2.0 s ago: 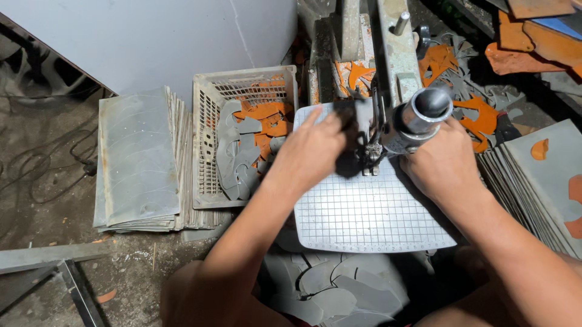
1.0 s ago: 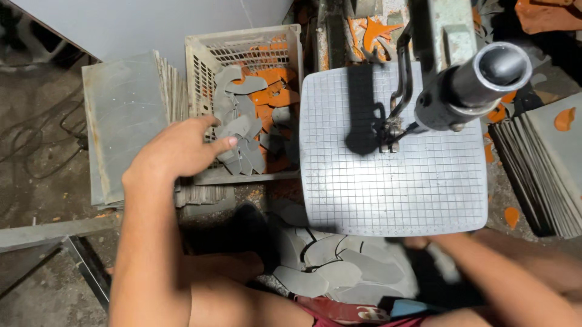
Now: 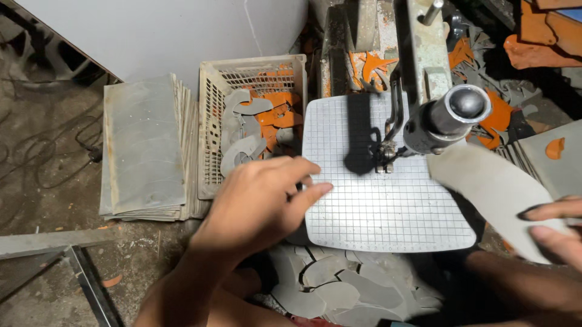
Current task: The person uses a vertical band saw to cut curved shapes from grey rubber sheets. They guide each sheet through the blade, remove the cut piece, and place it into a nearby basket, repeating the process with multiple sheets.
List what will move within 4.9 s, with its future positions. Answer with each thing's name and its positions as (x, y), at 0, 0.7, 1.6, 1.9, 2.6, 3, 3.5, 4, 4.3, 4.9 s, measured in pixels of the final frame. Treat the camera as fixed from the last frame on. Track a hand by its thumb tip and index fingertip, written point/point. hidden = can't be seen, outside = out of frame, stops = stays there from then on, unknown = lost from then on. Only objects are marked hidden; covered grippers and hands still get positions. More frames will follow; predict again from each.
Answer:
curved grey rubber piece: (496, 195) (394, 197) (396, 191) (395, 190) (393, 186) (391, 183) (387, 179) stops
left hand: (324, 192)/(315, 177) (378, 234)/(367, 202) (387, 227)/(377, 199) (387, 224)/(377, 196) (371, 208)/(367, 186) (362, 198)/(363, 181) (354, 185)/(347, 166) (346, 168)/(341, 147) (381, 232)/(355, 186) (377, 213)/(355, 169)
right hand: (472, 236)/(464, 212) (428, 218)/(418, 187) (429, 203)/(429, 172) (426, 203)/(433, 173) (426, 204)/(427, 175) (410, 205)/(428, 177) (396, 206)/(421, 186) (389, 203)/(422, 187) (434, 217)/(427, 190) (424, 225)/(417, 198)

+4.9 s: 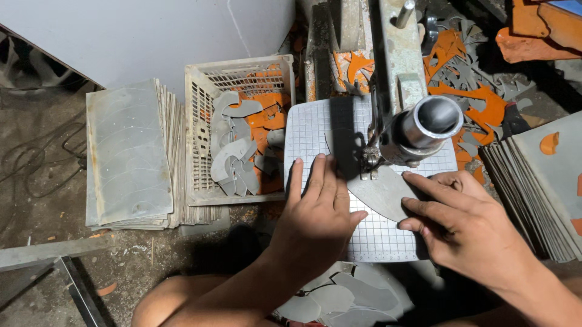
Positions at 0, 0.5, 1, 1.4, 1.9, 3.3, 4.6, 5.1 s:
curved grey rubber piece: (375, 183) (373, 183) (377, 186) (377, 185) (375, 183) (369, 169) (369, 167) (368, 163)
left hand: (365, 219)/(341, 175) (353, 200)/(341, 163) (351, 197)/(337, 174) (367, 216)/(347, 172) (366, 214)/(348, 174) (340, 175)/(356, 151) (367, 207)/(346, 177) (360, 194)/(348, 170)
right hand: (413, 230)/(406, 202) (400, 228)/(397, 204) (412, 238)/(398, 201) (399, 236)/(388, 164) (391, 233)/(401, 164) (365, 218)/(404, 153) (389, 176)/(394, 155) (392, 175)/(393, 151)

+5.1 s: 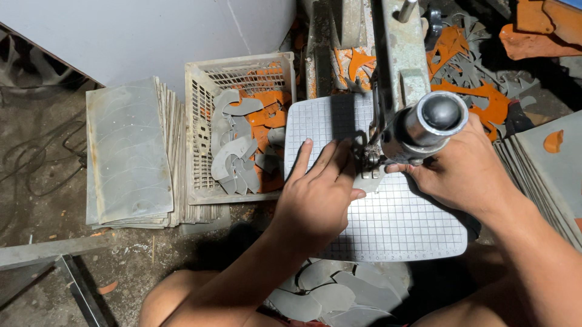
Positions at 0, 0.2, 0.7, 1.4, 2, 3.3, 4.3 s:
curved grey rubber piece: (369, 162) (369, 159) (366, 151) (363, 143) (363, 135) (341, 96) (227, 142)
left hand: (362, 193)/(349, 168) (359, 188)/(351, 169) (356, 182)/(350, 170) (336, 169)/(352, 152) (326, 163)/(353, 142) (323, 111)/(309, 98) (217, 130)/(202, 118)
right hand: (394, 173)/(395, 149) (399, 169)/(396, 147) (407, 159)/(402, 144) (413, 155)/(409, 145) (416, 151)/(411, 134) (461, 77)/(476, 64) (404, 287)/(402, 277)

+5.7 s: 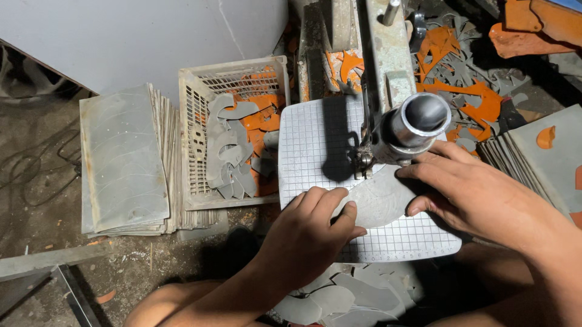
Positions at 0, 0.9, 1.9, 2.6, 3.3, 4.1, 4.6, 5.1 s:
curved grey rubber piece: (380, 198) (375, 192) (368, 187) (364, 182) (382, 188) (382, 188) (382, 188) (377, 187)
left hand: (363, 239)/(351, 210) (357, 222)/(346, 197) (327, 195)/(326, 185) (323, 168)/(320, 149) (334, 97)/(334, 58) (398, 1)/outside (397, 6)/outside (348, 221)/(335, 183)
right hand: (407, 213)/(403, 174) (414, 207)/(406, 174) (389, 211)/(402, 181) (371, 208)/(396, 185) (462, 70)/(453, 110) outside/(414, 51) outside/(404, 18) (419, 225)/(407, 198)

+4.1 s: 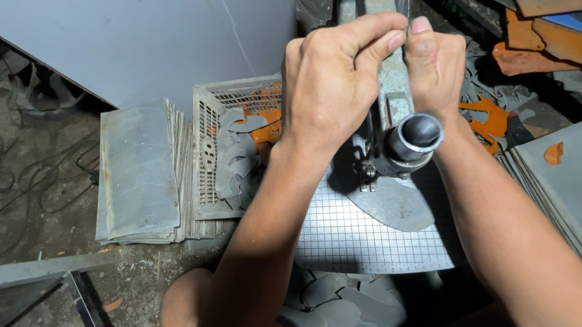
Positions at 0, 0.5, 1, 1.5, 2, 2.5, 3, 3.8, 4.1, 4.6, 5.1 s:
curved grey rubber piece: (386, 200) (386, 200) (381, 199) (378, 197) (377, 196) (372, 194) (375, 194) (373, 187) (372, 184) (370, 181) (368, 175)
left hand: (398, 28)/(398, 16) (397, 32)/(398, 15) (353, 233)/(340, 195) (361, 224)/(343, 187) (353, 208)/(344, 176) (348, 198)/(349, 172) (396, 263)/(351, 209) (377, 235)/(349, 192) (373, 229)/(349, 187) (365, 220)/(347, 185) (357, 207)/(347, 181)
right hand: (421, 23)/(416, 70) (405, 19)/(406, 40) (423, 238)/(411, 211) (413, 250)/(403, 220) (399, 247)/(392, 219) (382, 244)/(385, 218) (405, 211)/(395, 184) (393, 208)/(394, 178) (391, 204)/(397, 178) (386, 200)/(399, 179) (383, 197)/(398, 180)

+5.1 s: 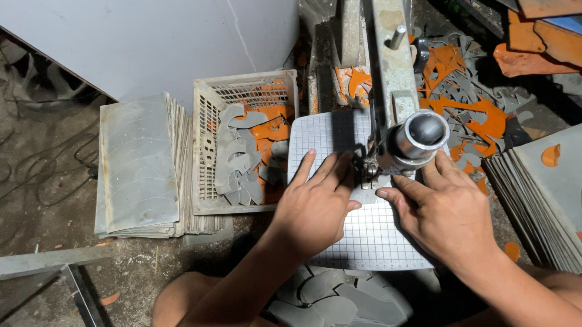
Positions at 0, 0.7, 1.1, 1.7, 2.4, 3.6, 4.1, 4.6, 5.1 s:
curved grey rubber piece: (369, 173) (367, 165) (364, 158) (361, 150) (247, 141) hidden (253, 175) stops
curved grey rubber piece: hidden hidden hidden hidden hidden (381, 232) (368, 216) (361, 206) (360, 203)
left hand: (358, 204)/(347, 178) (345, 193)/(353, 169) (331, 186)/(358, 160) (325, 175)/(358, 154) (245, 163)/(209, 152) (294, 184)/(290, 171) (335, 234)/(338, 199) (327, 205)/(328, 185) (328, 199)/(326, 182)
right hand: (383, 195)/(398, 178) (386, 187)/(400, 175) (386, 181)/(403, 173) (389, 182)/(405, 174) (492, 203)/(502, 193) (451, 288)/(420, 257) (401, 254)/(389, 228) (387, 245)/(380, 218) (383, 241)/(379, 216)

